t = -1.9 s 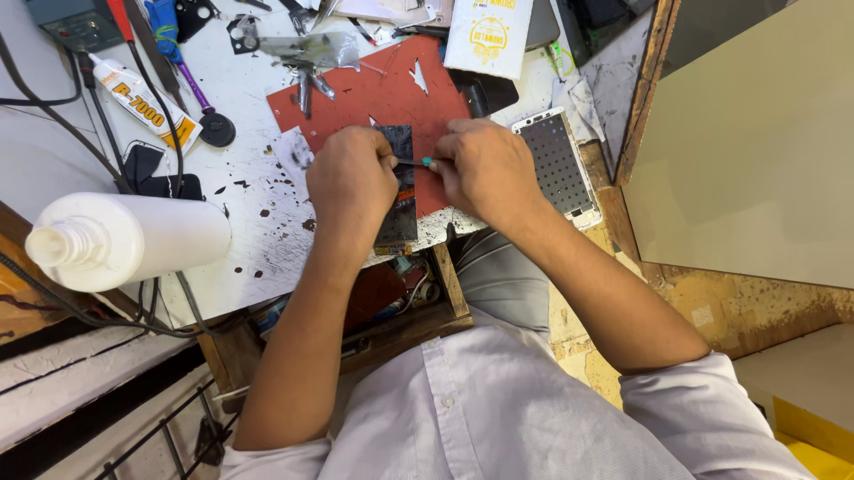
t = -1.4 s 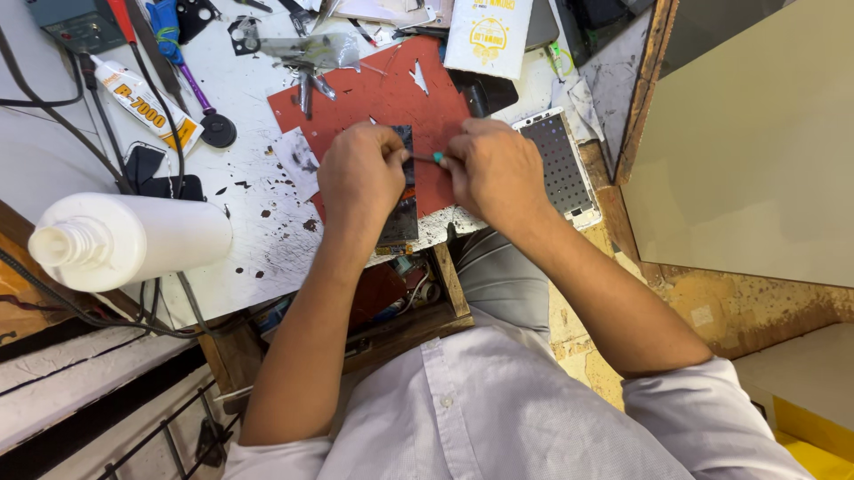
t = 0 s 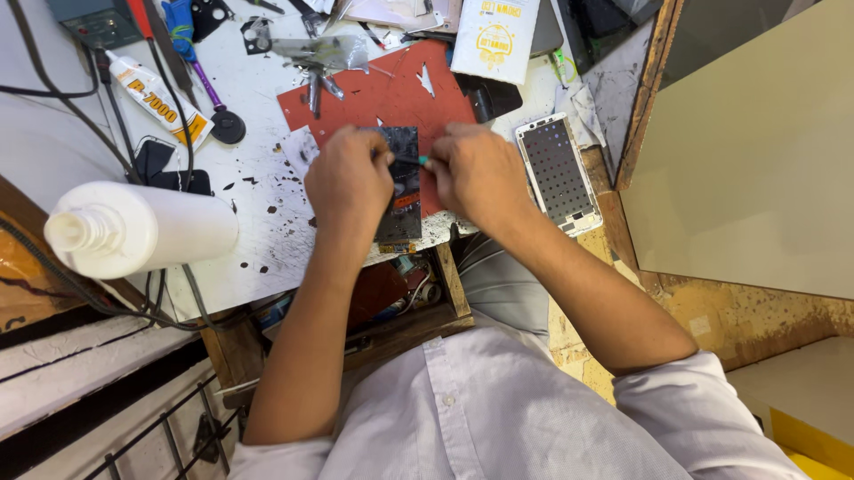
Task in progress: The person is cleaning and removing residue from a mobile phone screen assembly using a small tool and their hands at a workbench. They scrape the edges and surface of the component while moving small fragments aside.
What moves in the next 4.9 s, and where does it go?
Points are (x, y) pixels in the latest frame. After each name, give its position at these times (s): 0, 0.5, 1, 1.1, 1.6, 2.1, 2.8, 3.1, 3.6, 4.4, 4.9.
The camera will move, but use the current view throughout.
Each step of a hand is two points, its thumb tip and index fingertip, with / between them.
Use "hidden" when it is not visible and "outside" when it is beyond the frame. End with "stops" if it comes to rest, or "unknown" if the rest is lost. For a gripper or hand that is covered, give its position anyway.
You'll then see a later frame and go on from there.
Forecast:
thin metal scraper blade with green handle: (423, 161) (421, 155) (411, 151) (410, 150) (410, 155) (411, 164) (406, 148) (414, 166) (413, 171) (404, 142) (404, 142)
left hand: (387, 156)/(381, 156) (385, 148)/(382, 149) (377, 148)/(375, 147) (376, 143)/(372, 143) (373, 155)/(373, 153) (376, 162)/(374, 161) (371, 143)/(368, 146) (377, 167)/(374, 168) (380, 169)/(375, 170) (371, 142)/(363, 144) (369, 145)/(362, 143)
right hand: (433, 165)/(442, 167) (432, 157)/(442, 162) (419, 153)/(426, 154) (420, 151)/(427, 153) (422, 155)/(427, 155) (425, 169)/(426, 167) (416, 148)/(421, 148) (427, 173)/(432, 171) (426, 175)/(432, 176) (414, 145)/(421, 143) (414, 146)/(421, 144)

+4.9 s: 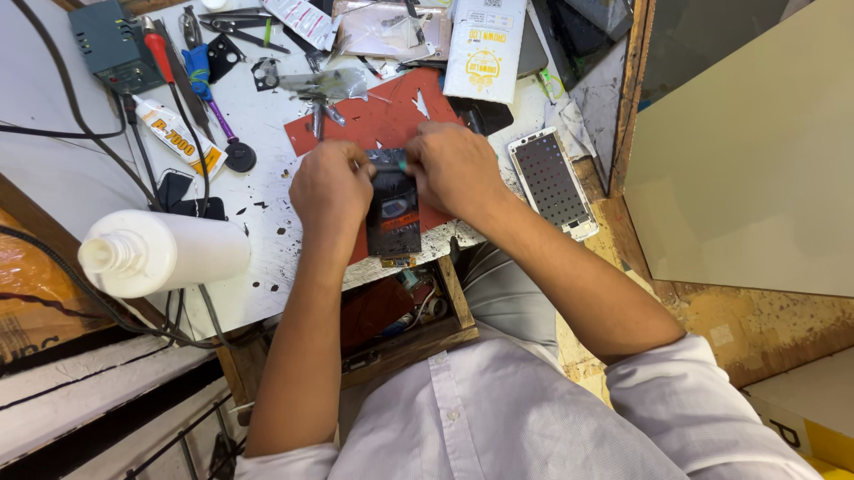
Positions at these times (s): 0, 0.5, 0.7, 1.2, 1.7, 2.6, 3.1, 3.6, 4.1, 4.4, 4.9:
left hand: (372, 169)/(365, 168) (376, 171)/(370, 167) (379, 176)/(373, 175) (382, 171)/(377, 170) (382, 166)/(376, 162) (381, 174)/(376, 171) (376, 167)/(376, 165) (371, 164)/(367, 162) (370, 156)/(365, 154) (366, 156)/(361, 152) (363, 182)/(342, 143)

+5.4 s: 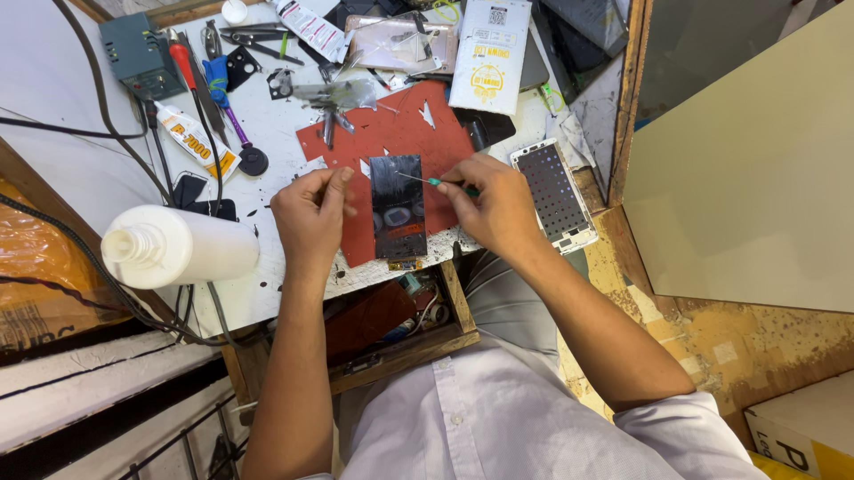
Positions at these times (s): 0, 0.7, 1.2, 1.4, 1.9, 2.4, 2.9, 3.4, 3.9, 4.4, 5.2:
thin metal scraper blade with green handle: (434, 181) (427, 195) (429, 184) (425, 170) (427, 167) (426, 162) (426, 162) (424, 155) (435, 164) (447, 182) (420, 193)
left hand: (346, 176)/(350, 180) (398, 194)/(393, 192) (398, 180)/(392, 181) (398, 168)/(391, 169) (398, 164)/(392, 165) (398, 157)/(390, 158) (398, 159)/(392, 158) (395, 150)/(393, 151) (381, 183)/(375, 162) (386, 148)/(380, 155) (394, 168)/(400, 169)
right hand: (445, 187)/(449, 183) (433, 202)/(432, 196) (437, 187)/(435, 189) (432, 173)/(432, 170) (432, 167)/(429, 164) (432, 159)/(428, 157) (434, 161)/(432, 160) (434, 155)/(434, 158) (442, 172)/(440, 161) (458, 183)/(455, 175) (433, 194)/(425, 189)

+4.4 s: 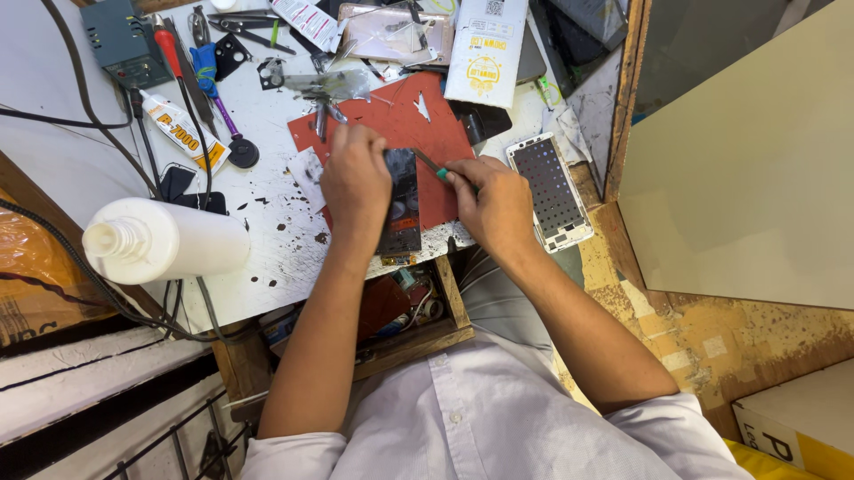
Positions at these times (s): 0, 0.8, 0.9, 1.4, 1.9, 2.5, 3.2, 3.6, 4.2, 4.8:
thin metal scraper blade with green handle: (442, 173) (414, 184) (416, 180) (412, 184) (408, 164) (407, 172) (427, 141) (442, 154) (435, 163) (435, 157)
left hand: (379, 138)/(373, 145) (388, 159)/(394, 160) (381, 161)/(387, 167) (358, 185)/(322, 148) (382, 196)/(337, 155) (383, 197)/(339, 156) (379, 196)/(341, 160) (378, 194)/(342, 162) (379, 194)/(359, 181) (380, 195)/(360, 182)
right hand: (453, 175)/(450, 166) (427, 185)/(419, 180) (428, 184)/(420, 179) (415, 190)/(423, 186) (412, 166)/(424, 166) (409, 173)/(419, 174) (427, 135)/(439, 134) (446, 153)/(460, 152) (435, 165)/(450, 166) (434, 159)/(448, 161)

